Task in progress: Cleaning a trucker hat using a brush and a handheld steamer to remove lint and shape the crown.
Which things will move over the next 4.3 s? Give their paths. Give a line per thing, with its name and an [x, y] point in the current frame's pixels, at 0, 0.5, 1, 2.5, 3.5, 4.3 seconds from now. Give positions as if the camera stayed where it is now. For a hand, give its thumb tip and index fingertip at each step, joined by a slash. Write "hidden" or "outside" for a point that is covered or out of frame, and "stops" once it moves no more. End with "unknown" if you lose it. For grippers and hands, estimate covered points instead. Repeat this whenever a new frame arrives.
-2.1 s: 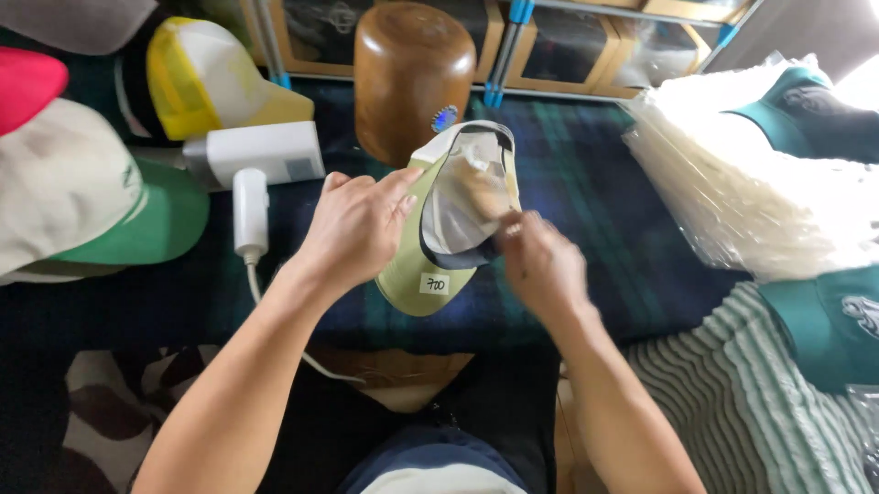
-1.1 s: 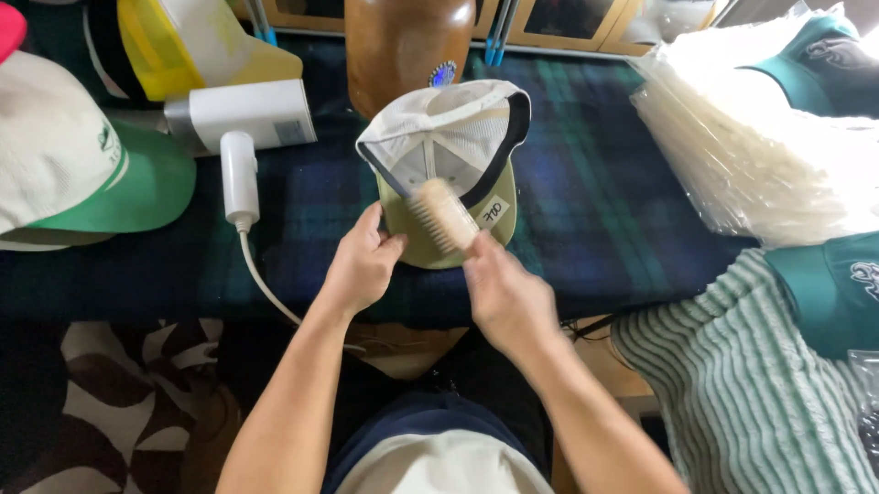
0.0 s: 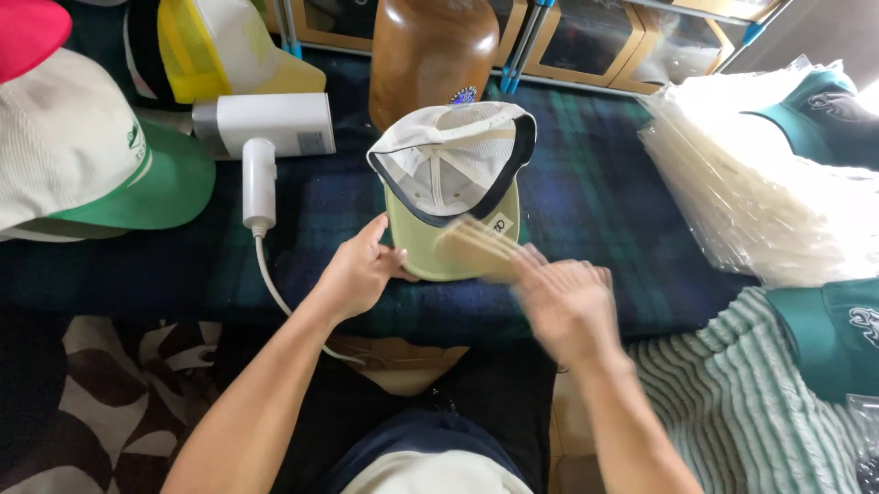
wooden bristle brush: [483, 250] [436, 235] [500, 175] [432, 237] [545, 207] [471, 194]
left hand: [406, 249]/[391, 209] [408, 255]/[395, 206] [411, 253]/[401, 212] [397, 231]/[407, 215] [444, 245]/[403, 198] [398, 200]/[408, 163]
right hand: [514, 280]/[514, 256] [471, 273]/[458, 250] [526, 189]/[537, 200] [465, 280]/[456, 251] [560, 258]/[557, 247] [492, 226]/[487, 219]

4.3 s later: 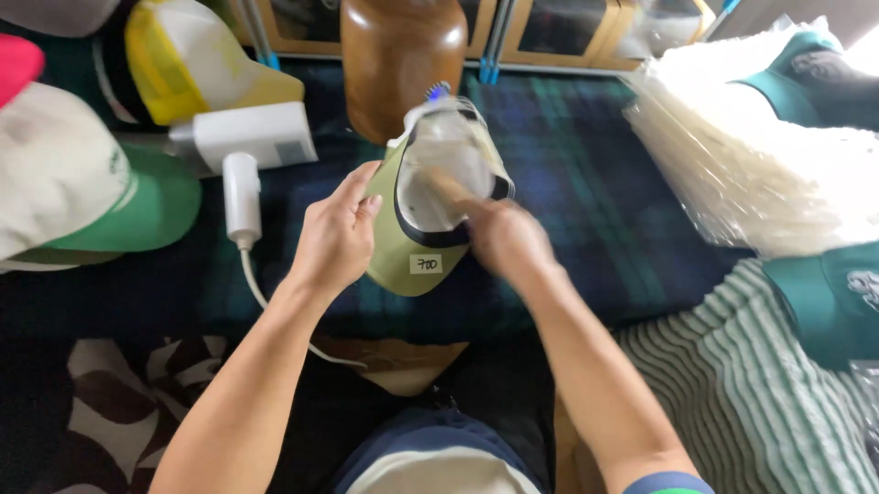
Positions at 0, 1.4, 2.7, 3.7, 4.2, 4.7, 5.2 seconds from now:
olive green and white trucker hat: [433, 199] [428, 185] [428, 190] [483, 164] [491, 173] [495, 175] [476, 188]
wooden bristle brush: [450, 192] [480, 190] [422, 238] [437, 231] [490, 185] [443, 224] [458, 264]
left hand: [373, 205]/[379, 168] [372, 220]/[369, 212] [356, 216]/[352, 210] [449, 141]/[446, 140] [489, 152]/[494, 137] [476, 154]/[483, 144] [462, 157]/[464, 146]
right hand: [474, 222]/[469, 215] [497, 223]/[497, 215] [450, 267]/[436, 250] [459, 261]/[452, 236] [516, 223]/[510, 209] [469, 246]/[465, 245] [500, 279]/[490, 273]

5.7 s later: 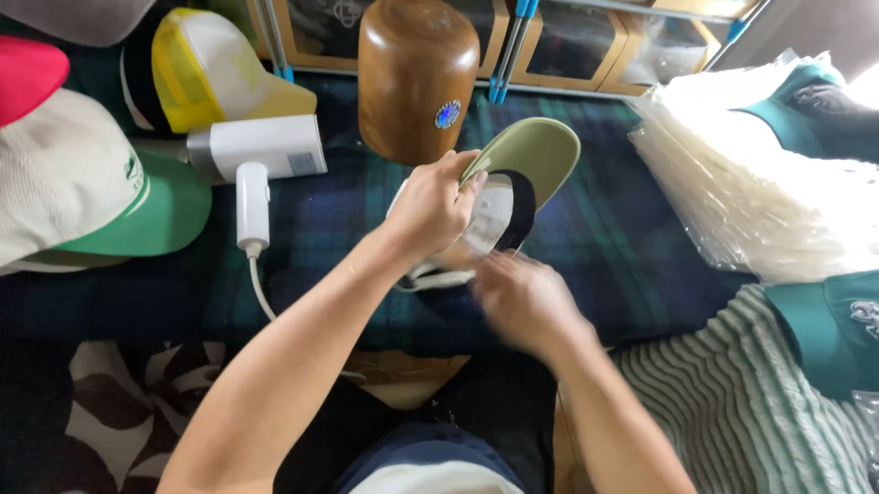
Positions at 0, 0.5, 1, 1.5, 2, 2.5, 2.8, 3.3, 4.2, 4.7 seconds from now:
olive green and white trucker hat: [497, 195] [463, 188] [476, 194] [426, 200] [436, 206] [432, 216] [436, 159] [414, 225] [434, 217] [428, 76]
wooden bristle brush: [459, 257] [453, 230] [479, 242] [438, 205] [411, 187] [551, 120] [577, 169] [553, 205] [558, 200] [558, 200]
left hand: [486, 177]/[490, 160] [419, 158]/[424, 150] [435, 193]/[431, 177] [389, 237]/[353, 208] [402, 248]/[384, 223] [383, 250]/[370, 222] [418, 211]/[440, 196] [348, 282]/[373, 273] [351, 174]/[345, 134] [374, 41]/[381, 12]
right hand: [488, 286]/[475, 274] [500, 256]/[490, 260] [523, 269]/[526, 263] [475, 263]/[473, 239] [495, 176]/[494, 140] [551, 171]/[572, 140] [570, 208]/[581, 189] [558, 227]/[578, 224] [510, 144]/[487, 174] [485, 50]/[482, 37]

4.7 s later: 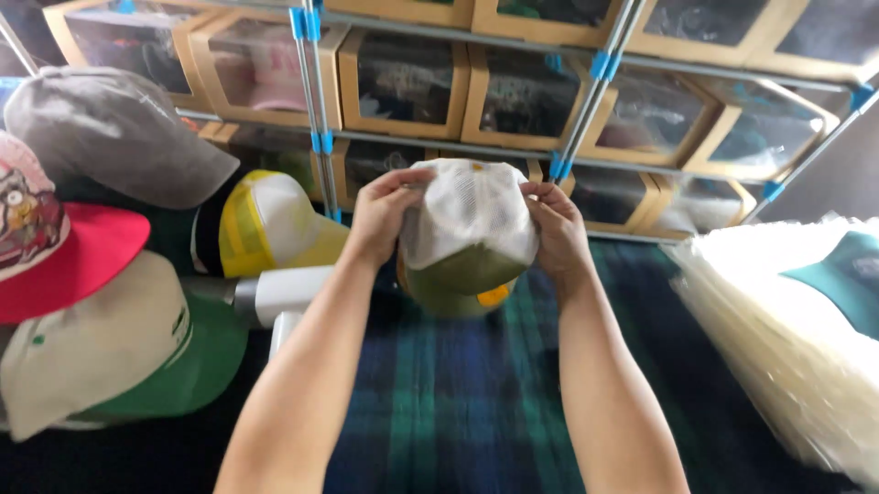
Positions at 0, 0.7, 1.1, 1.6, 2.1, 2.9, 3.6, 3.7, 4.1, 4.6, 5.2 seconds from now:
olive green and white trucker hat: [468, 233] [468, 208] [475, 224] [471, 293] [464, 324] [468, 336] [462, 333] [466, 331] [466, 329] [457, 343] [471, 367]
wooden bristle brush: [599, 335] [599, 335] [599, 335] [599, 335] [599, 335] [599, 335] [599, 335] [599, 335] [599, 335] [588, 329] [526, 259]
left hand: [418, 196]/[427, 171] [414, 148]/[427, 155] [400, 169]/[408, 162] [389, 237]/[401, 226] [412, 225]/[428, 215] [396, 354]/[393, 322] [414, 228]/[434, 223] [407, 229]/[428, 235] [402, 222]/[424, 234] [379, 279]/[378, 245] [478, 335]/[427, 266]
right hand: [524, 201]/[522, 188] [532, 180]/[515, 181] [550, 198]/[535, 197] [553, 254]/[538, 248] [534, 252]/[521, 244] [540, 365]/[550, 338] [522, 236]/[494, 223] [510, 228]/[481, 217] [524, 232]/[493, 227] [566, 344]/[599, 334] [561, 344]/[559, 310]

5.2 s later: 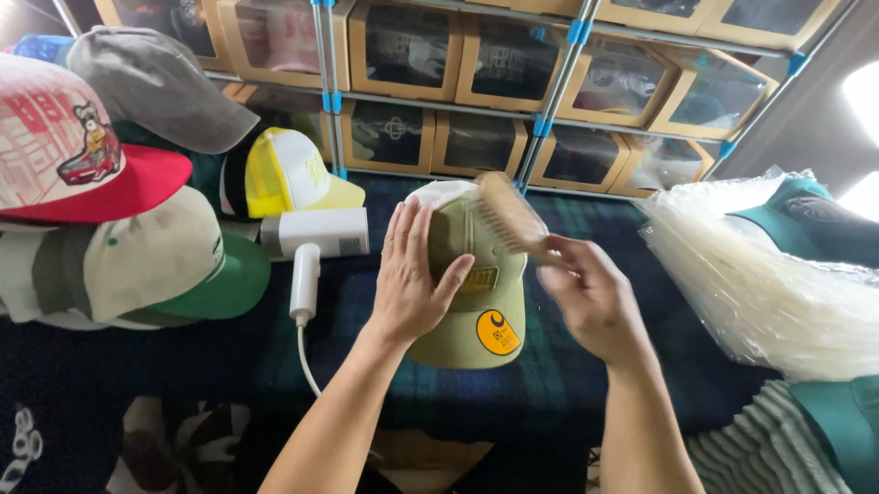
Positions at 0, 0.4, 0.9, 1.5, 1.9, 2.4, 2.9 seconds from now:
wooden bristle brush: [512, 220] [525, 212] [539, 203] [550, 241] [548, 241] [546, 240] [511, 216]
left hand: [473, 263]/[430, 206] [470, 268]/[418, 210] [419, 199]/[428, 180] [416, 201]/[424, 182] [411, 203]/[421, 183] [421, 200]/[427, 180] [415, 194]/[411, 174]
right hand: [543, 269]/[541, 241] [533, 238]/[528, 247] [551, 259]/[543, 239] [559, 292]/[556, 267] [520, 227]/[515, 224] [565, 289]/[562, 264] [542, 268]/[540, 232]

